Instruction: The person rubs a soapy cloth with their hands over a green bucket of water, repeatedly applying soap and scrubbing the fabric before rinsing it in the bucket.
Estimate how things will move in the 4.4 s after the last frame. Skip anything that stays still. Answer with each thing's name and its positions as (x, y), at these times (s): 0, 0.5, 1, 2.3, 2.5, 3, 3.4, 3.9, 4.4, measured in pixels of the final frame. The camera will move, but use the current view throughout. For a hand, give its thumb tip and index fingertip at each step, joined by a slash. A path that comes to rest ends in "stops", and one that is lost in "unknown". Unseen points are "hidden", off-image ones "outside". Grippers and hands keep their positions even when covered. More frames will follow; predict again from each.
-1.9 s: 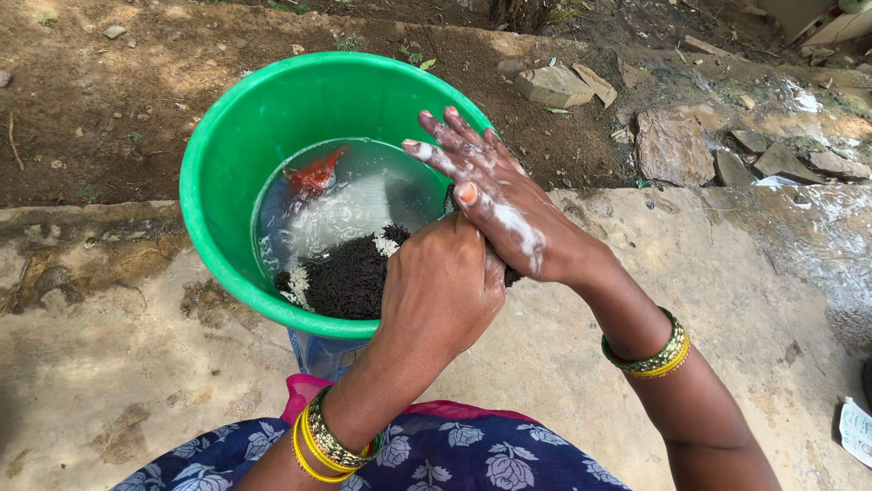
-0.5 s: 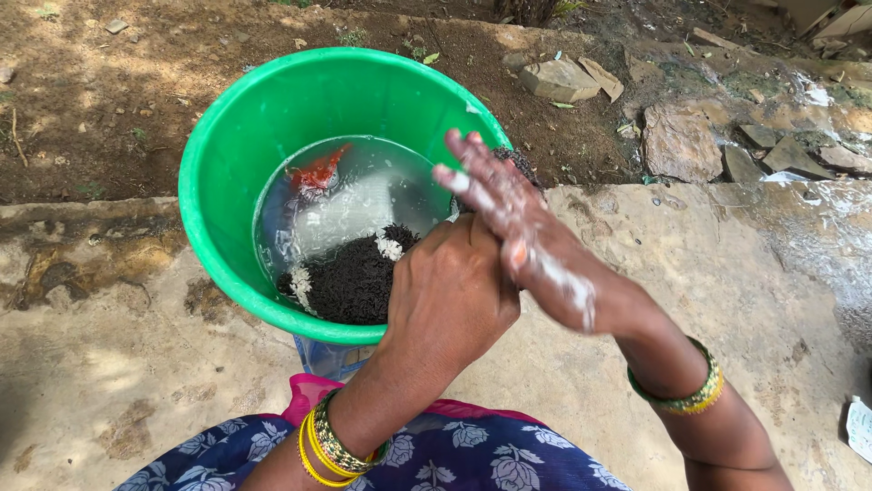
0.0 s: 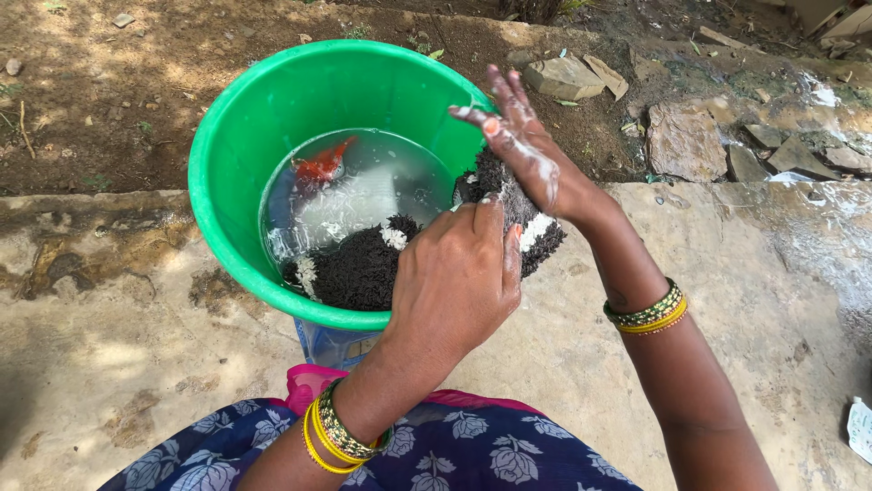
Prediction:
black and white shaggy cloth mat: (375, 262) (376, 258) (376, 260) (392, 263) (401, 264) (415, 259) (377, 264) stops
left hand: (515, 233)/(491, 233) (512, 249)/(496, 235) (518, 235)/(494, 234) (618, 242)/(618, 120) (610, 263)/(610, 139) (545, 329)/(514, 236) (521, 275)/(470, 215) (486, 264)/(479, 230) (504, 275)/(505, 240)
right hand: (491, 137)/(453, 117) (518, 217)/(464, 160) (477, 159)/(441, 159) (502, 176)/(494, 129) (494, 181)/(479, 165) (497, 165)/(481, 175) (495, 174)/(458, 167) (452, 162)/(429, 117) (483, 246)/(418, 159)

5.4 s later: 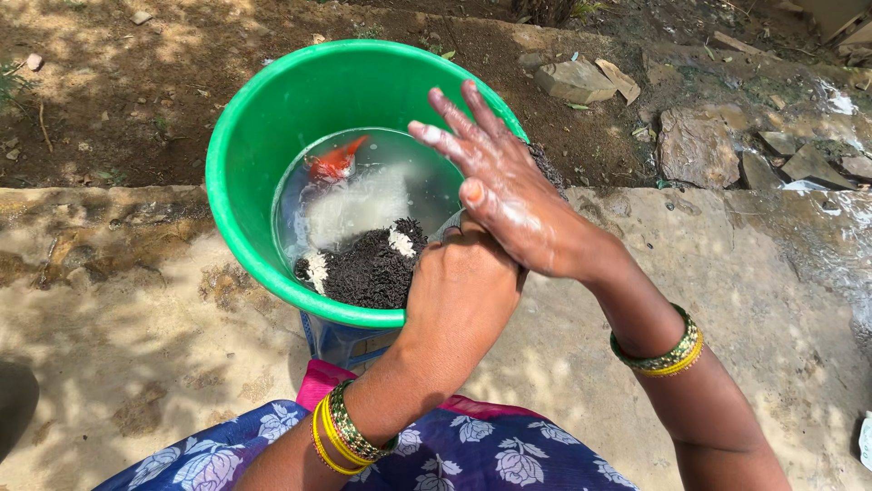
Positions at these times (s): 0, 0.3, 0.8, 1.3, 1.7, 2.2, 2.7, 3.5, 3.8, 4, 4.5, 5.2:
left hand: (504, 259)/(488, 258) (506, 257)/(488, 193) (500, 252)/(485, 225) (497, 251)/(487, 194) (493, 253)/(490, 197) (496, 254)/(488, 203) (500, 253)/(492, 202) (516, 268)/(479, 155) (508, 270)/(477, 152) (515, 280)/(466, 164) (520, 272)/(458, 149) (512, 286)/(488, 196)
right hand: (468, 201)/(411, 133) (477, 128)/(452, 85) (510, 193)/(462, 135) (470, 138)/(445, 99) (517, 147)/(491, 109) (486, 139)/(456, 89) (532, 161)/(505, 144) (498, 219)/(500, 178) (516, 185)/(508, 190) (555, 254)/(513, 173) (497, 224)/(492, 192) (521, 268)/(553, 186)

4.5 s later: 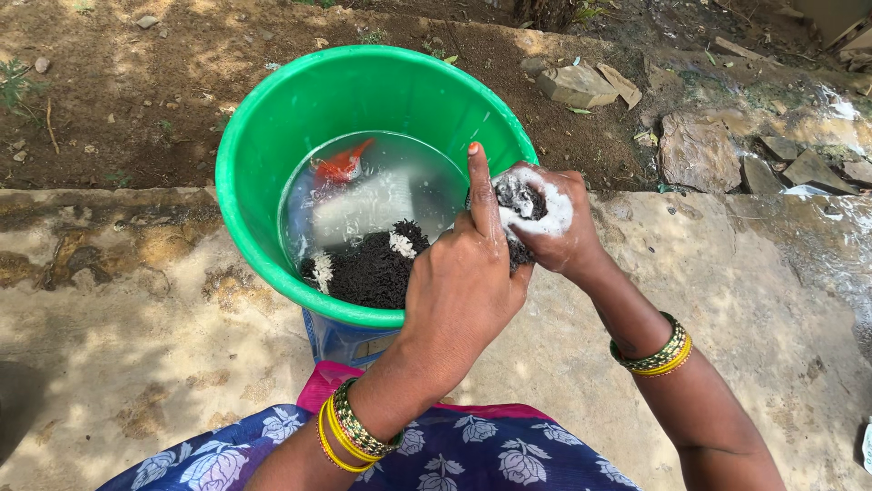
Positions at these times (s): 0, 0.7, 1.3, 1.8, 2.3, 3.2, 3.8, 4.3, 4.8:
left hand: (521, 271)/(461, 149) (514, 284)/(490, 196) (514, 269)/(543, 193) (505, 263)/(500, 198) (518, 262)/(497, 224) (487, 228)/(483, 161) (524, 216)/(511, 223) (512, 256)/(506, 188) (545, 258)/(503, 186)
right hand: (499, 223)/(494, 191) (523, 266)/(554, 185) (555, 278)/(549, 264) (535, 268)/(529, 148) (511, 219)/(534, 196) (509, 222)/(534, 159) (564, 205)/(523, 195) (529, 236)/(528, 170) (544, 183)/(515, 169)

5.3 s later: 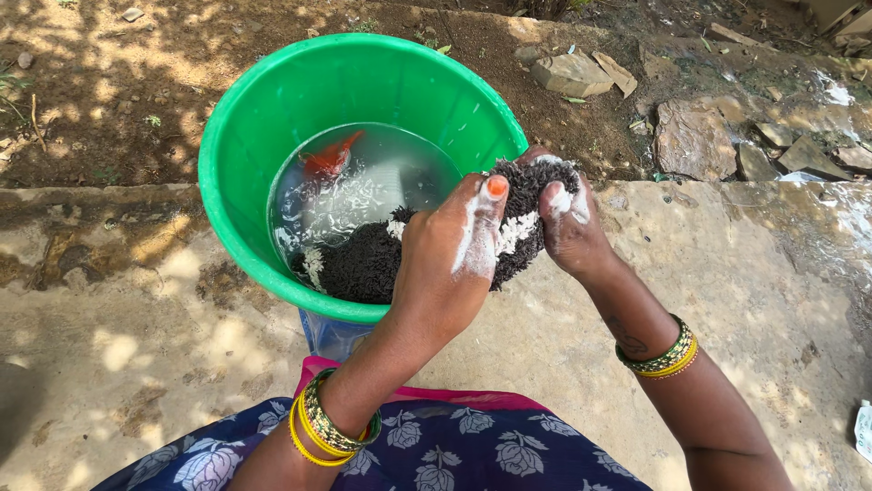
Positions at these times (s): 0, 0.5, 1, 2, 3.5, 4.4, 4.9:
left hand: (501, 191)/(498, 207) (508, 251)/(510, 183) (512, 240)/(517, 185) (527, 207)/(512, 197) (513, 195)/(495, 170) (504, 198)/(487, 167) (506, 191)/(483, 161)
right hand: (539, 193)/(511, 176) (546, 181)/(515, 170) (542, 186)/(515, 165) (532, 187)/(531, 180) (526, 207)/(521, 195) (498, 295)/(517, 166) (497, 250)/(508, 217)

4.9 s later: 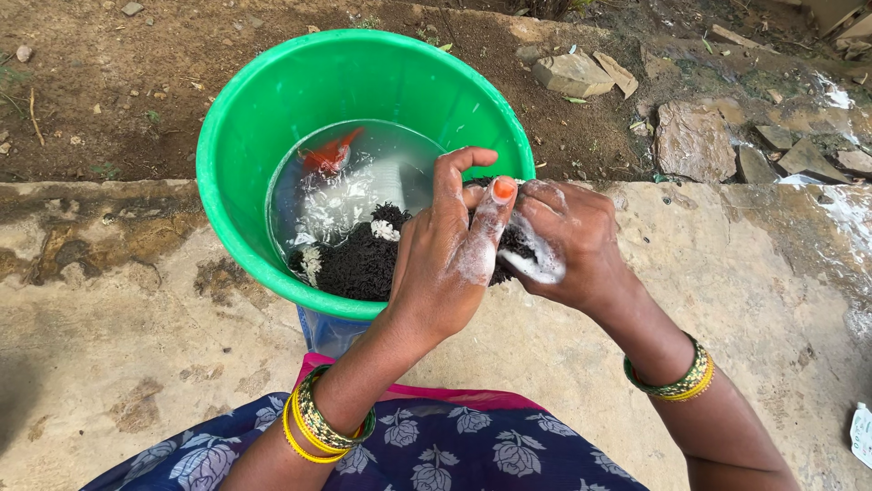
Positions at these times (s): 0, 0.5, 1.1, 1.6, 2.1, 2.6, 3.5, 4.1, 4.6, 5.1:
black and white shaggy cloth mat: (379, 248) (376, 249) (380, 251) (379, 258) (391, 247) (396, 246) (517, 222) (483, 217) (492, 221) (508, 210)
left hand: (508, 187)/(485, 158) (497, 187)/(462, 140) (528, 201)/(471, 140) (533, 271)/(510, 195) (528, 223)/(511, 188) (551, 231)/(538, 214) (501, 199)/(498, 172) (467, 194)/(453, 161) (468, 140)/(493, 174) (489, 164)/(516, 173)
right hand: (498, 248)/(509, 215) (485, 294)/(489, 208) (500, 216)/(503, 205) (438, 307)/(396, 243) (543, 247)/(541, 226) (512, 161)/(510, 143) (558, 177)/(563, 173) (564, 160)/(549, 147) (497, 272)/(548, 212) (532, 87)/(537, 115)

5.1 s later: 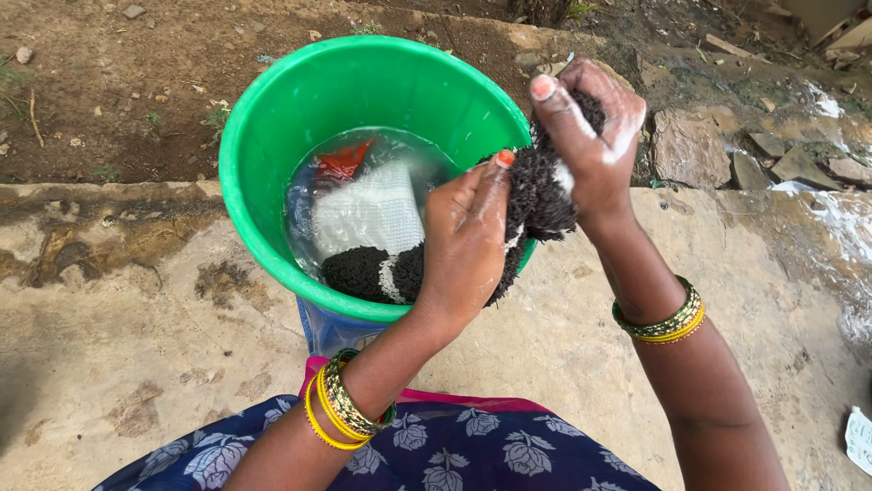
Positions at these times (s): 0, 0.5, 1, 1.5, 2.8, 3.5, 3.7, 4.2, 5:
black and white shaggy cloth mat: (520, 211) (509, 225) (466, 236) (469, 237) (477, 215) (456, 213) (445, 208) (497, 103) (552, 113)
left hand: (504, 166)/(529, 176) (484, 159)/(473, 151) (404, 237)/(422, 199) (419, 252)/(445, 227) (470, 251)/(402, 178) (446, 177)/(444, 107) (436, 160)/(410, 87) (408, 257)/(356, 131) (340, 100)/(360, 68)
right hand: (546, 93)/(548, 120) (489, 302)/(503, 172) (523, 249)/(526, 210) (524, 247)/(524, 207) (565, 180)/(574, 145) (459, 326)/(493, 127) (459, 242)/(470, 130) (591, 39)/outside outside

